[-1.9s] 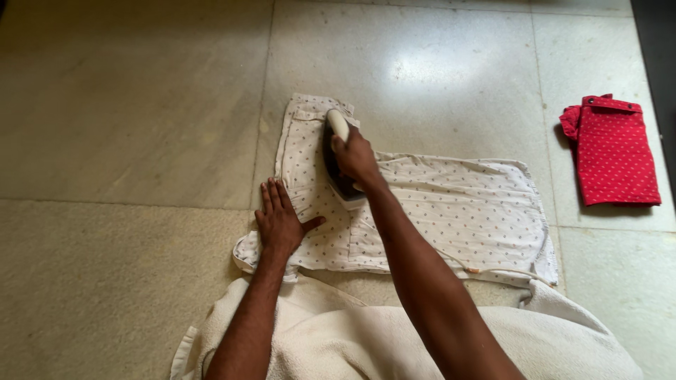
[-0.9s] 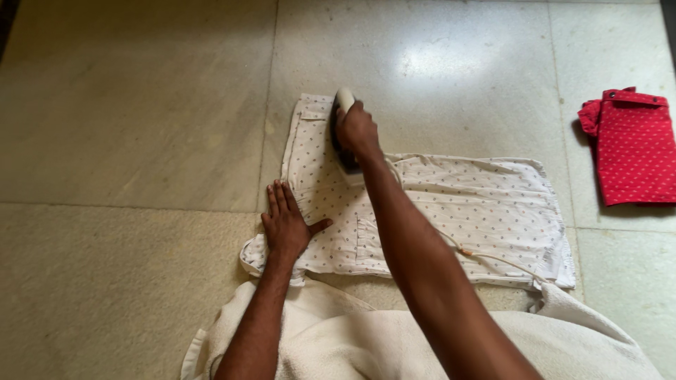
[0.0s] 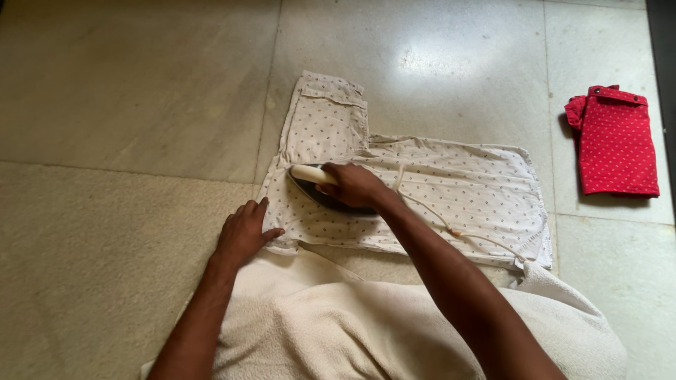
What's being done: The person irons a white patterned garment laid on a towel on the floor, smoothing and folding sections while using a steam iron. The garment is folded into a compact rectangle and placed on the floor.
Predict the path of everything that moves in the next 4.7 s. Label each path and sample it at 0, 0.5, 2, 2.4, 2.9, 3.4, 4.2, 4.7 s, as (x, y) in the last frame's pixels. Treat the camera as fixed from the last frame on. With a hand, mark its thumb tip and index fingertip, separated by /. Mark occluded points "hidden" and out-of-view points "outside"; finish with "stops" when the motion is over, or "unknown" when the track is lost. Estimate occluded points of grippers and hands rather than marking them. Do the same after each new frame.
black and white iron: (333, 191) (328, 195) (428, 235) (484, 236) (528, 236) (563, 234) (461, 194) (514, 180)
right hand: (317, 188)/(321, 174) (316, 197)/(314, 183) (421, 248)/(406, 224) (484, 250)/(467, 225) (537, 251)/(516, 223) (568, 247)/(552, 217) (460, 190)/(462, 183) (514, 163)/(526, 155)

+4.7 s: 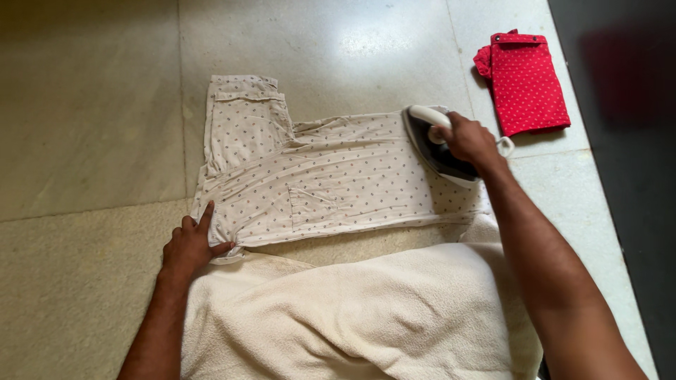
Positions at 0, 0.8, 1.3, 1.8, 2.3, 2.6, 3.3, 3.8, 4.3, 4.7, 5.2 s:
black and white iron: (440, 146) (328, 202) (260, 172) (276, 152) (295, 146) (344, 179) (360, 183) (362, 179) (324, 190) (265, 192) (289, 186)
white patterned shirt: (330, 177) (330, 177) (330, 177) (330, 177) (330, 177) (330, 177) (339, 180) (328, 182) (343, 185) stops
left hand: (236, 247)/(211, 203) (222, 173)/(206, 147) (211, 174)/(197, 154) (210, 177)/(204, 157) (209, 179)/(203, 160) (207, 149)/(204, 139) (249, 100)/(254, 98) (236, 175)/(247, 169) (233, 190)/(224, 156) (239, 190)/(222, 155) (243, 203)/(217, 155)
right hand: (436, 129)/(447, 120) (328, 198)/(320, 173) (247, 165)/(238, 139) (260, 133)/(259, 109) (284, 131)/(286, 112) (335, 169)/(328, 146) (353, 183)/(344, 156) (352, 177)/(350, 145) (323, 191)/(316, 153) (258, 193)/(254, 158) (285, 182)/(284, 151)

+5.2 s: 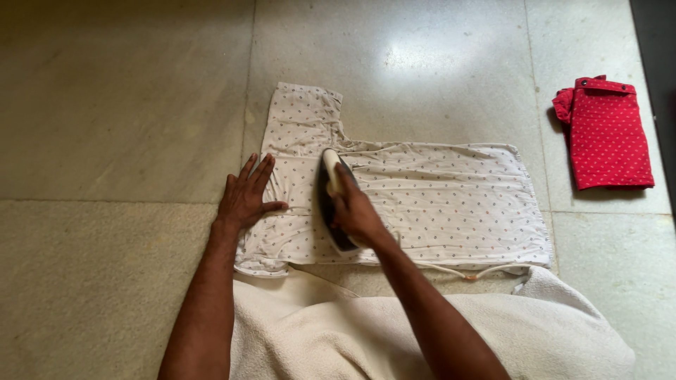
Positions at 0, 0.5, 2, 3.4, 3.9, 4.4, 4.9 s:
black and white iron: (337, 201) (354, 220) (307, 212) (304, 178) (298, 139) (312, 116) (338, 94)
left hand: (287, 210)/(269, 159) (286, 210)/(267, 158) (268, 215)/(253, 161) (274, 170)/(262, 150) (278, 174)/(262, 151) stops
right hand: (333, 196)/(337, 165) (348, 215)/(345, 180) (298, 217)/(275, 195) (298, 172)/(290, 146) (282, 125)/(277, 106) (296, 106)/(287, 88) (327, 77)/(318, 61)

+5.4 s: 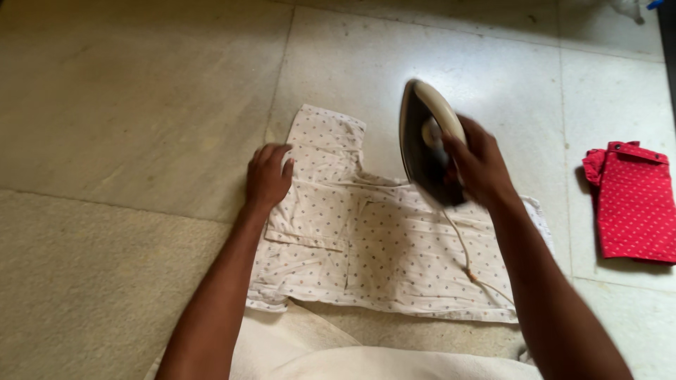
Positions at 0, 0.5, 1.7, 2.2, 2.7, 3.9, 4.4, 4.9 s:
black and white iron: (434, 144) (443, 222) (345, 221) (314, 217) (319, 225) (464, 274) (418, 259) (399, 228)
left hand: (293, 161)/(290, 147) (321, 126)/(330, 112) (291, 230)/(285, 180) (288, 244)/(278, 176) (289, 246)/(276, 177) (284, 238)/(269, 172) (353, 227)/(348, 187) (356, 226)/(349, 184)
right hand: (446, 135)/(446, 117) (459, 223)/(458, 199) (345, 215)/(347, 188) (308, 206)/(311, 172) (311, 218)/(313, 188) (476, 266)/(472, 235) (421, 251)/(422, 219) (395, 216)/(399, 187)

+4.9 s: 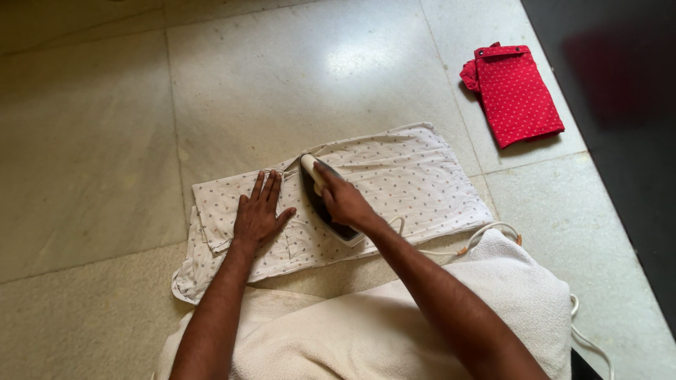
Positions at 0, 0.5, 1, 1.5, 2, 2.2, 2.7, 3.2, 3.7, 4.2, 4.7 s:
black and white iron: (330, 198) (355, 184) (408, 167) (430, 168) (432, 169) (443, 164) (505, 193) (428, 187) (356, 207) (381, 227) (445, 216)
left hand: (296, 210)/(278, 174) (294, 210)/(276, 175) (293, 210)/(275, 176) (294, 212)/(275, 177) (294, 211)/(276, 176) (294, 211)/(276, 176) (293, 211)/(275, 175) (293, 266)/(274, 210) (292, 276)/(272, 214) stops
right hand: (322, 188)/(318, 162) (350, 169)/(347, 146) (406, 150)/(405, 128) (427, 152)/(426, 129) (431, 148)/(436, 127) (442, 145)/(447, 124) (499, 182)/(501, 179) (427, 189)/(425, 177) (349, 215)/(342, 205) (380, 238)/(365, 228) (450, 221)/(437, 203)

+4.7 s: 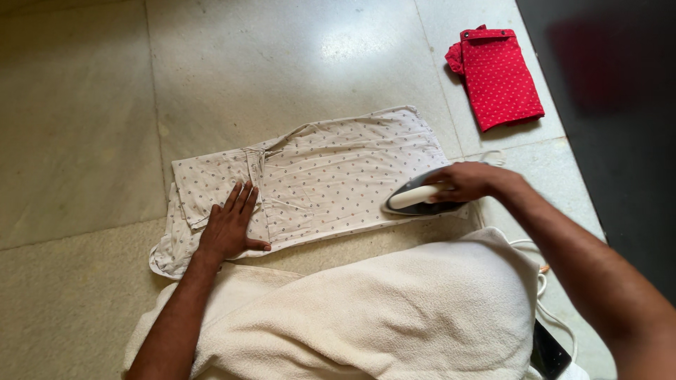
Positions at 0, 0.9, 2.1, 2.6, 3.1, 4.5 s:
black and white iron: (426, 196) (514, 141) (545, 154) (541, 154) (535, 153) (532, 153)
white patterned shirt: (312, 184) (328, 180) (377, 170) (369, 169) (363, 170) (369, 172)
left hand: (271, 253)/(254, 188) (199, 210)/(176, 212) (410, 120)/(396, 111) (424, 207)/(420, 172) (419, 185)/(416, 167) (402, 110)/(407, 98)
right hand: (430, 201)/(419, 184) (541, 139)/(538, 131) (570, 156)/(565, 150) (564, 155)/(564, 145) (558, 154)/(560, 145) (552, 156)/(553, 148)

